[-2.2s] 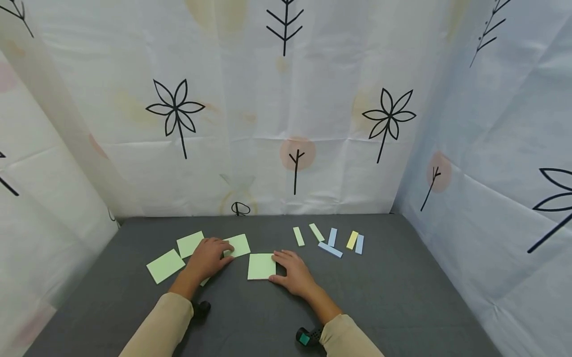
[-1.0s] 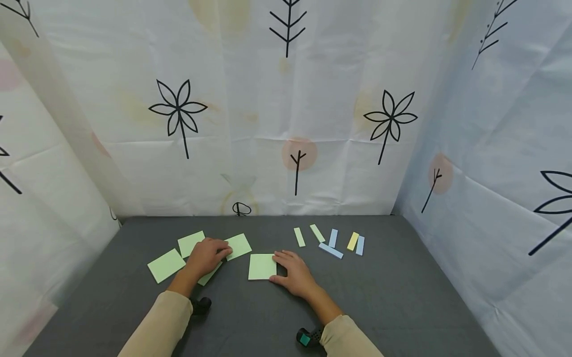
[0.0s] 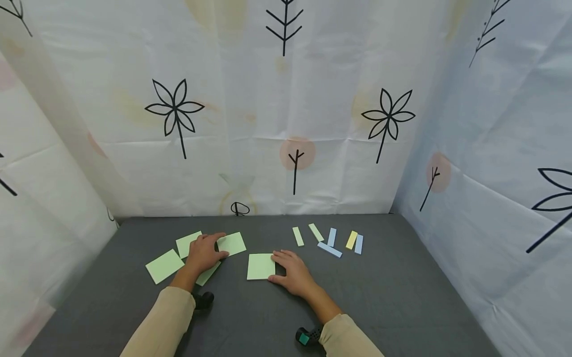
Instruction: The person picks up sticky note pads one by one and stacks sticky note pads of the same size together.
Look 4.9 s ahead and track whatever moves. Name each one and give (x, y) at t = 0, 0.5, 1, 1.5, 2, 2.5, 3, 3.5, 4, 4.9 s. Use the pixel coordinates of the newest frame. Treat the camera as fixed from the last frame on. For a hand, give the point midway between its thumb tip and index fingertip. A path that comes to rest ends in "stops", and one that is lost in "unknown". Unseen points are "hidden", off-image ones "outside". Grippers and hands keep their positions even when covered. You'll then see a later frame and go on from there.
green square sticky note pad: (231, 245) (229, 243) (229, 242) (236, 252) (247, 265) (252, 265) (257, 266) (258, 266) stops
left hand: (223, 244) (220, 238) (216, 238) (223, 247) (235, 260) (239, 260) (244, 261) (246, 262) stops

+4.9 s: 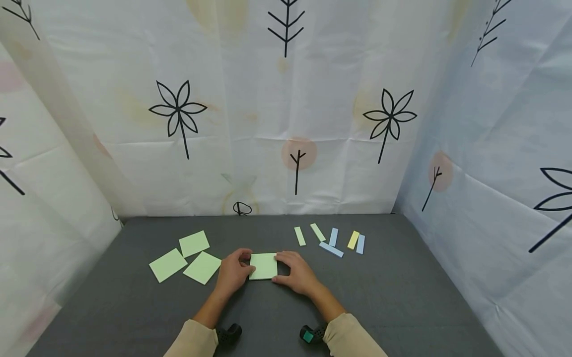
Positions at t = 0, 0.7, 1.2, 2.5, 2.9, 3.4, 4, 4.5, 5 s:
green square sticky note pad: (203, 268) (203, 268) (203, 268) (210, 267) (210, 265) (226, 258) stops
left hand: (251, 262) (251, 262) (251, 262) (213, 268) (212, 268) (227, 263) stops

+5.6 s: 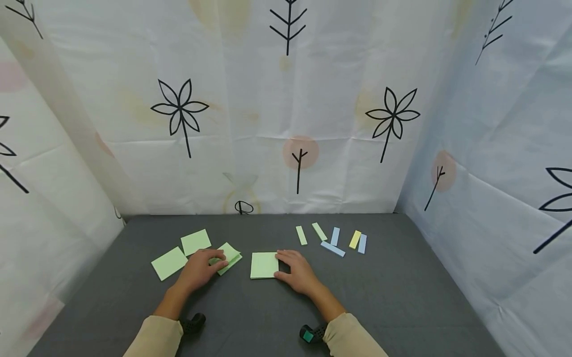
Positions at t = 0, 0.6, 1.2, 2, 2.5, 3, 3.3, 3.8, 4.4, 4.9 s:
green square sticky note pad: (226, 258) (224, 258) (224, 257) (228, 257) (246, 262) (254, 263) (254, 262) (258, 263) (264, 263) (264, 264)
left hand: (224, 263) (214, 257) (215, 257) (212, 250) (232, 254) (242, 254) (244, 254) (251, 254) (258, 254) (258, 253)

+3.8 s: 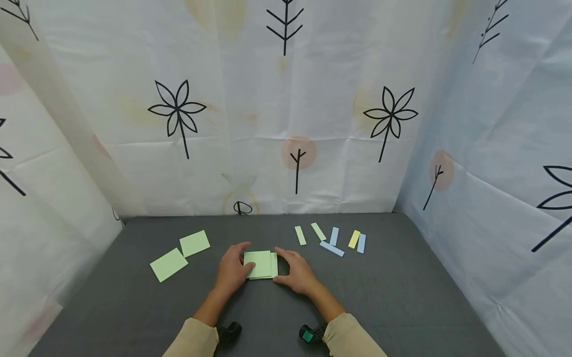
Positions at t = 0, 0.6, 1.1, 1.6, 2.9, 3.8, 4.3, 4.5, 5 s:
left hand: (249, 255) (257, 254) (257, 254) (258, 255) (259, 255) (216, 249) (197, 248) stops

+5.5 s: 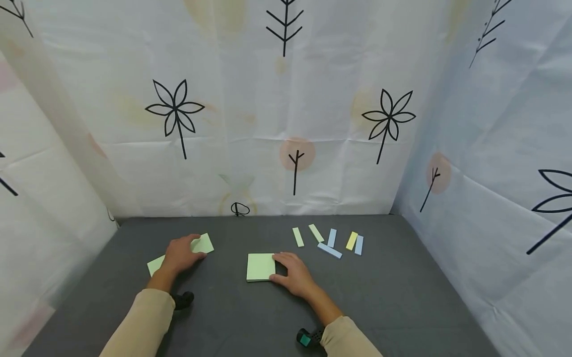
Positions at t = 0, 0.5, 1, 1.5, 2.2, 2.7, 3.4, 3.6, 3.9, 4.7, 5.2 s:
green square sticky note pad: (200, 245) (218, 252) (220, 254) (220, 254) (219, 256) (218, 256) (218, 255) (218, 255) (220, 254) (248, 265) (255, 264)
left hand: (199, 247) (214, 258) (215, 262) (214, 262) (212, 261) (211, 256) (207, 255) (207, 252) (204, 248) (234, 255) (243, 256)

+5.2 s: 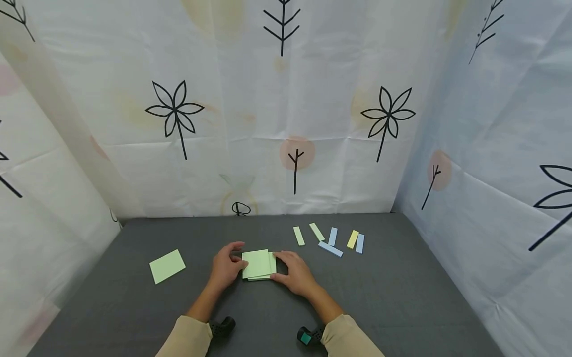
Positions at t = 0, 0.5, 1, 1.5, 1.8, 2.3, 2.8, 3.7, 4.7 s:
green square sticky note pad: (167, 267) (167, 267) (167, 267) (167, 267) (167, 267) (167, 267) (167, 267) (170, 266) (193, 261)
left hand: (244, 255) (245, 255) (248, 255) (249, 255) (249, 255) (249, 256) (228, 250) (178, 264) (193, 265)

